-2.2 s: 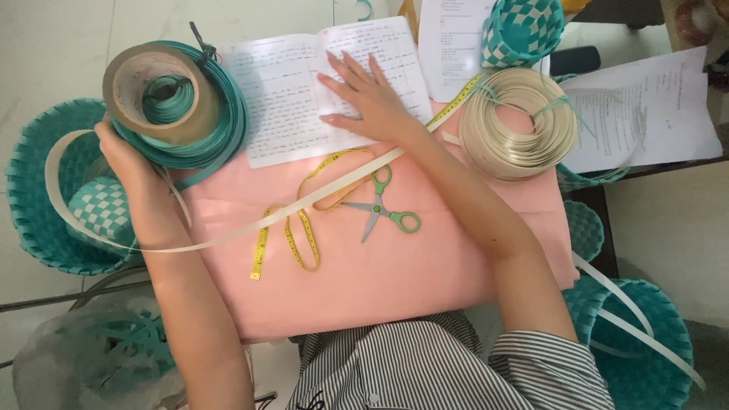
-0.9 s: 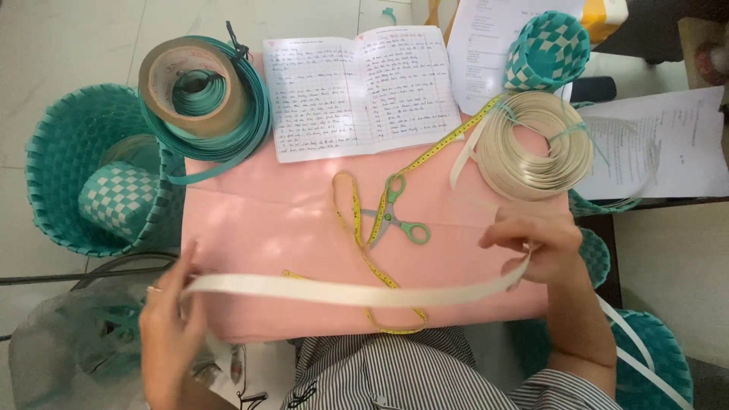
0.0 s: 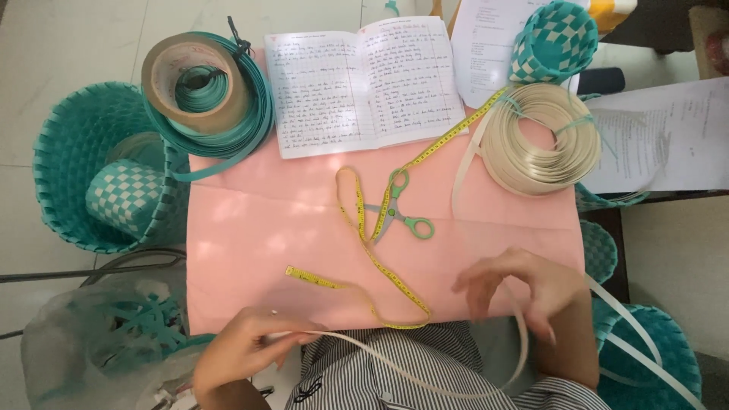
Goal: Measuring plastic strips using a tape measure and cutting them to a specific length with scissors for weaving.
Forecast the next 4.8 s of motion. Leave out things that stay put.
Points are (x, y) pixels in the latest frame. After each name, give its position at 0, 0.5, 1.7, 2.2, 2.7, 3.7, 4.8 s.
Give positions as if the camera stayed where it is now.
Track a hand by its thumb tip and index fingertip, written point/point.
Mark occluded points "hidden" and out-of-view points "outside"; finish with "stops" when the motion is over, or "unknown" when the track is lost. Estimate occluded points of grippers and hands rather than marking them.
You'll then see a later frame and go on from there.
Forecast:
cream plastic strip: (439, 389) (463, 380) (395, 237) (457, 238) (427, 214) (442, 221) (431, 220)
yellow tape measure: (369, 241) (369, 241) (369, 241) (369, 241) (356, 249) (383, 290) (335, 298)
left hand: (304, 343)/(320, 332) (352, 328)/(356, 320) (239, 283)/(230, 277) (283, 258)/(282, 252) (296, 286)/(289, 284) (311, 290)/(303, 285) (285, 281)/(276, 281)
right hand: (532, 324)/(459, 286) (455, 378)/(444, 359) (529, 232)/(527, 220) (392, 287)/(389, 272) (387, 317)/(369, 299) (531, 296)/(534, 277) (342, 278)/(319, 236)

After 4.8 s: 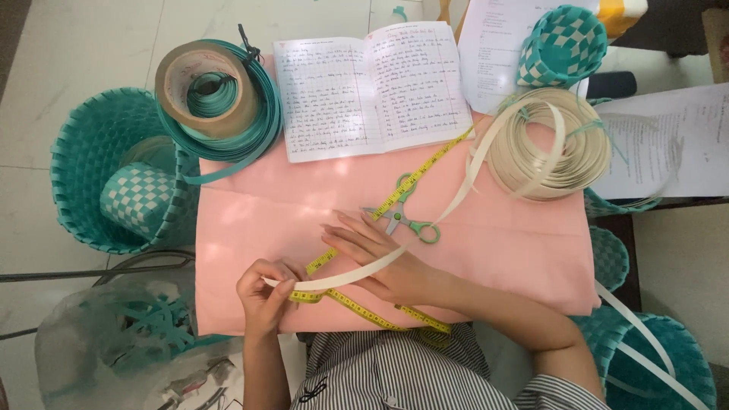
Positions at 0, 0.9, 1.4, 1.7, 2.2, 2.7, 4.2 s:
cream plastic strip: (439, 221) (395, 199) (433, 221) (438, 225) (435, 221) (443, 226) (448, 227)
yellow tape measure: (342, 298) (372, 319) (395, 315) (367, 319) (355, 318) (391, 294) (450, 281)
left hand: (294, 282)/(285, 281) (269, 245)/(262, 248) (272, 249)/(259, 239) (316, 284)/(326, 278) (339, 302)/(336, 288) (325, 297)/(325, 292) (300, 278)/(319, 289)
right hand: (349, 280)/(326, 238) (351, 292)/(339, 286) (402, 353)/(390, 342) (371, 315)/(359, 302) (350, 301)/(342, 292) (400, 290)/(397, 286) (565, 294)/(563, 290)

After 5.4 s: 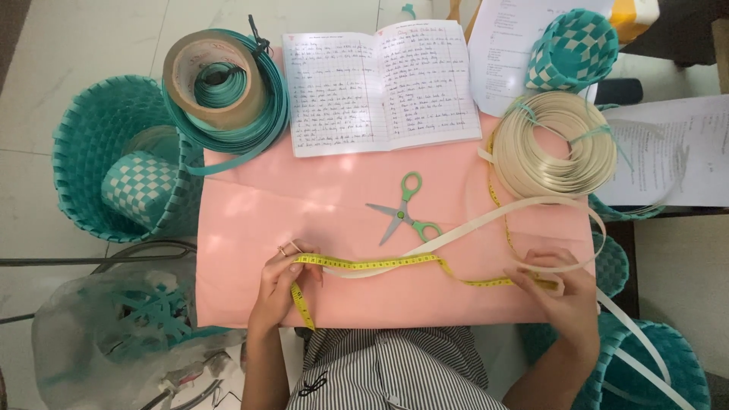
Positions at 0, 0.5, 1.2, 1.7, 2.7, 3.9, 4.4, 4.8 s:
cream plastic strip: (461, 232) (463, 231) (464, 232) (463, 233) (461, 229) (458, 230) (448, 229) (440, 217)
yellow tape measure: (442, 264) (443, 264) (442, 263) (453, 252) (475, 281) (474, 274) stops
left hand: (300, 264)/(318, 275) (301, 264)/(319, 277) (304, 262)/(323, 278) (315, 261)/(324, 262) (310, 263)/(327, 255) (303, 255)/(325, 248) (301, 257)/(323, 245) (305, 285)/(312, 278)
right hand: (512, 281)/(522, 268) (444, 295)/(443, 286) (321, 279)/(325, 246) (379, 266)/(382, 259) (559, 296)/(562, 286) (368, 276)/(368, 257) (342, 275)/(341, 265) (348, 272)/(346, 271)

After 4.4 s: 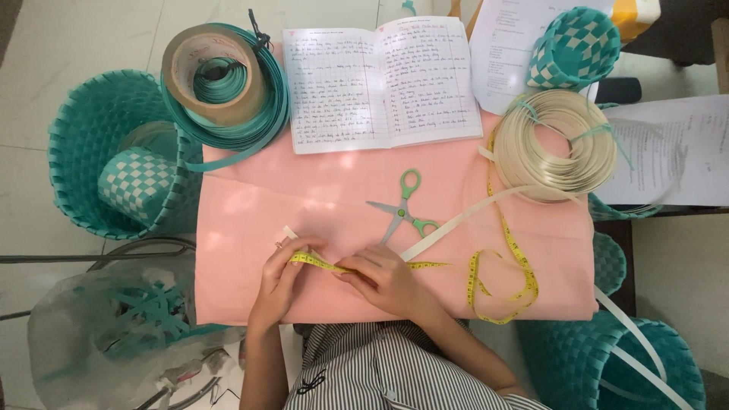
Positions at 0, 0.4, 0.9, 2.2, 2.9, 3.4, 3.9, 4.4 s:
cream plastic strip: (447, 228) (438, 216) (437, 215) (441, 225) (441, 219) stops
left hand: (299, 256)/(321, 244) (303, 284)/(310, 277) (343, 287)/(325, 241) (303, 253)/(318, 234) (317, 259)/(310, 233) (298, 265)/(298, 256) (311, 272)/(302, 258) (305, 259)/(301, 250)
right hand: (340, 274)/(339, 264) (346, 272)/(344, 270) (347, 271)/(345, 270) (336, 280)/(345, 277) (343, 271)/(347, 269) (343, 271)/(347, 269) (345, 273)/(349, 271) (351, 269)/(357, 271)

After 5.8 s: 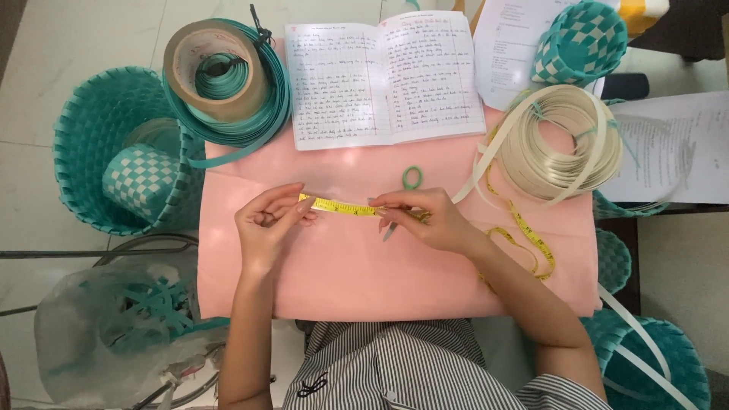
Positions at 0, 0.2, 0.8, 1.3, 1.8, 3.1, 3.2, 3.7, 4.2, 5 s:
cream plastic strip: (462, 194) (464, 192) (467, 190) (467, 189) (468, 190) (465, 191) (465, 191) (466, 190) (465, 191) (475, 185)
yellow tape measure: (492, 232) (492, 231) (492, 232) (492, 232) (492, 232) (492, 233) (491, 233) (492, 233) (494, 234) (393, 208)
left hand: (303, 204)/(298, 187) (305, 205)/(300, 191) (312, 208)/(305, 196) (308, 206)/(306, 194) (321, 216)/(316, 199) (321, 207)/(324, 200) (318, 208)/(322, 203) (303, 199)/(298, 193) (293, 196)/(281, 192) (248, 190)/(240, 189)
right hand: (386, 214)/(374, 205) (389, 208)/(376, 201) (382, 216)/(380, 207) (382, 215)/(384, 212) (384, 207)/(385, 205) (386, 220)/(382, 219) (386, 219)/(382, 218) (385, 209)/(377, 205) (385, 219)/(376, 212) (400, 214)/(391, 204)

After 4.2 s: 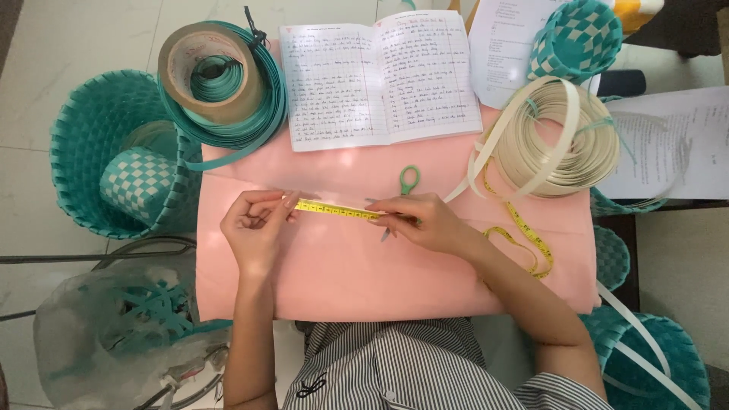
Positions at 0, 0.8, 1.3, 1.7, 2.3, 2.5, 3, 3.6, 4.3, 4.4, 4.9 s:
cream plastic strip: (460, 189) (470, 183) (472, 161) (474, 161) (475, 158) (475, 158) (472, 156) (473, 157) (472, 158) (471, 158) (473, 165)
yellow tape measure: (490, 231) (388, 207) (405, 203) (405, 200) (406, 195) (406, 195) (406, 194) (406, 194) (406, 196) (405, 196) (400, 201)
left hand: (289, 197)/(277, 193) (244, 192)/(236, 191) (234, 192)/(228, 195) (229, 192)/(224, 195) (225, 191)/(221, 195) (225, 191)/(221, 195) (221, 190)/(218, 195) (222, 190)/(218, 195) (222, 190)/(222, 193) (226, 188)/(228, 189) (377, 197)/(371, 168)
right hand: (380, 219)/(372, 211) (396, 213)/(386, 203) (418, 206)/(407, 196) (425, 202)/(413, 195) (432, 193)/(420, 190) (434, 194)/(422, 189) (429, 190)/(419, 187) (429, 189)/(418, 188) (428, 190)/(419, 190) (428, 189)/(419, 188) (412, 196)/(401, 195)

